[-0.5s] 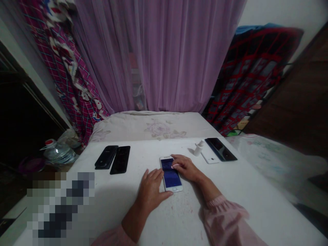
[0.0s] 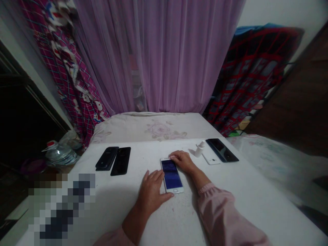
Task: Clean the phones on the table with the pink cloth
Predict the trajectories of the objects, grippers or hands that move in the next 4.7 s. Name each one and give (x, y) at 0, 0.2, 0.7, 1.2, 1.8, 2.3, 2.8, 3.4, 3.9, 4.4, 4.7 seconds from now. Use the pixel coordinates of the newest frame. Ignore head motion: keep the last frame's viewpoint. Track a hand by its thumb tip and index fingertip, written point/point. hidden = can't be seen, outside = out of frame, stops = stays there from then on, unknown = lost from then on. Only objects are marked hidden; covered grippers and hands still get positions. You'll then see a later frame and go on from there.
small pink cloth: (171, 158) (173, 160) (173, 160) (175, 165) (170, 157) (171, 164) (169, 165) (166, 158) (164, 161) (164, 165) (178, 162)
right hand: (171, 157)/(170, 158) (173, 160)/(171, 161) (173, 159)/(171, 160) (173, 164)/(172, 166) (170, 157)/(169, 158) (171, 163)/(169, 164) (169, 164)/(167, 165) (165, 158)/(164, 159) (164, 163)/(162, 163) (164, 166)/(162, 167) (176, 162)/(174, 161)

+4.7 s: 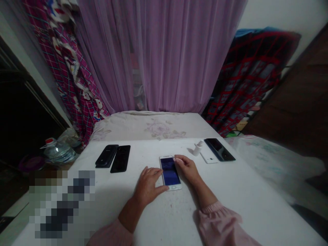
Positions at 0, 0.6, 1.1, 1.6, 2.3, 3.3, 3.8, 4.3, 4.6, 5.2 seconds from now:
white smartphone with dark blue screen: (170, 172) (171, 173) (161, 162) (165, 171) (167, 172) (172, 171) stops
small pink cloth: (177, 160) (181, 162) (184, 162) (177, 159) (172, 168) (174, 164) (174, 160) (175, 155) (172, 158) (168, 155)
left hand: (166, 185)/(165, 172) (166, 169)/(177, 166) (154, 170)/(155, 159) (164, 188)/(159, 170) (168, 189)/(164, 173) (173, 186)/(176, 183) stops
right hand: (175, 160)/(173, 160) (183, 159)/(180, 157) (185, 158)/(182, 155) (178, 157)/(176, 156) (172, 168)/(171, 168) (175, 163)/(173, 165) (174, 160)/(172, 162) (174, 156)/(172, 156) (173, 158)/(171, 159) (168, 155)/(166, 156)

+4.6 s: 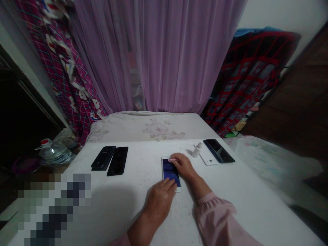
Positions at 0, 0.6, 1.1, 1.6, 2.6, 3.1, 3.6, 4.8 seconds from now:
small pink cloth: (171, 160) (166, 157) (165, 163) (164, 161) (167, 169) (167, 159) (171, 162) (174, 159)
right hand: (172, 160)/(170, 161) (166, 157)/(165, 158) (166, 163)/(164, 164) (164, 161)/(162, 163) (167, 169)/(165, 169) (167, 159)/(166, 160) (172, 162)/(170, 164) (174, 160)/(172, 160)

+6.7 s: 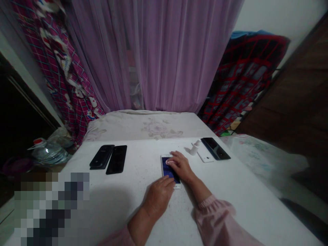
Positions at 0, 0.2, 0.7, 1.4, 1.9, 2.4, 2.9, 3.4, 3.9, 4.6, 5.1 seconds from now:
white smartphone with dark blue screen: (170, 171) (170, 171) (171, 172) (170, 170) (170, 170) (170, 170) (171, 171) (170, 171) (170, 170) (166, 169) (163, 167)
small pink cloth: (168, 162) (169, 167) (165, 155) (172, 154) (171, 153) (167, 153) (163, 153) (178, 161) (183, 170) (176, 169) (177, 161)
left hand: (172, 186)/(176, 183) (172, 186)/(176, 183) (172, 186)/(176, 183) (175, 188)/(176, 182) (173, 187)/(175, 183) (173, 186)/(176, 182) (173, 186)/(176, 182) (171, 183)/(173, 174) (170, 175)/(170, 154) (165, 167)/(157, 147) (156, 167)/(148, 153)
right hand: (169, 162)/(167, 161) (169, 166)/(167, 166) (165, 156)/(163, 156) (172, 153)/(170, 154) (170, 153)/(169, 154) (168, 153)/(166, 154) (164, 154)/(162, 155) (179, 158)/(177, 160) (184, 167)/(182, 172) (183, 165)/(179, 164) (185, 154)/(181, 153)

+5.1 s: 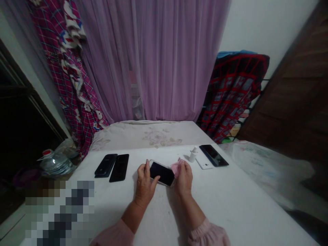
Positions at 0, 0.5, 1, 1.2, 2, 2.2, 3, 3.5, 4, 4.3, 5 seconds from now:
white smartphone with dark blue screen: (162, 174) (160, 194) (163, 195) (164, 191) (161, 185) (162, 182) (161, 183) (164, 180) (163, 182) (164, 182) (168, 179)
small pink cloth: (175, 168) (164, 175) (178, 174) (176, 174) (170, 174) hidden hidden hidden hidden (168, 176) (182, 172)
left hand: (156, 174)/(148, 160) (150, 184)/(156, 179) (157, 211)/(152, 192) (155, 202)/(153, 185) (149, 187)/(152, 185) (149, 186)/(151, 186) (153, 185)/(155, 186) (154, 185)/(156, 186) (155, 186)/(158, 187) (155, 185)/(157, 185) (159, 182)/(161, 185)
right hand: (182, 161)/(179, 160) (172, 167)/(169, 166) (182, 167)/(180, 167) (180, 168)/(177, 167) (171, 177)/(167, 173) (156, 186)/(152, 182) (169, 178)/(166, 176) (161, 185)/(157, 183) (170, 179)/(166, 177) (170, 176)/(167, 175) (184, 167)/(180, 167)

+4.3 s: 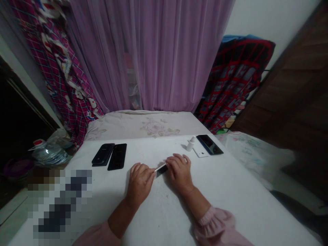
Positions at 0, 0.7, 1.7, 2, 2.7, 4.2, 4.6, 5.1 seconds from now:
white smartphone with dark blue screen: (162, 169) (166, 166) (163, 165) (165, 162) (165, 165) (165, 164) (163, 164) (165, 170)
small pink cloth: (167, 164) (180, 160) (175, 165) (181, 156) (172, 157) (170, 166) hidden hidden
left hand: (154, 172)/(156, 172) (158, 170)/(160, 172) (152, 165)/(154, 166) (152, 167)/(155, 166) (161, 161)/(162, 160) (159, 160)/(159, 161) (152, 164)/(153, 163) (157, 168)/(160, 168)
right hand: (169, 164)/(166, 163) (182, 156)/(178, 155) (178, 159)/(174, 158) (182, 156)/(179, 154) (174, 157)/(170, 154) (171, 164)/(165, 161) (175, 162)/(170, 160) (170, 166)/(166, 164)

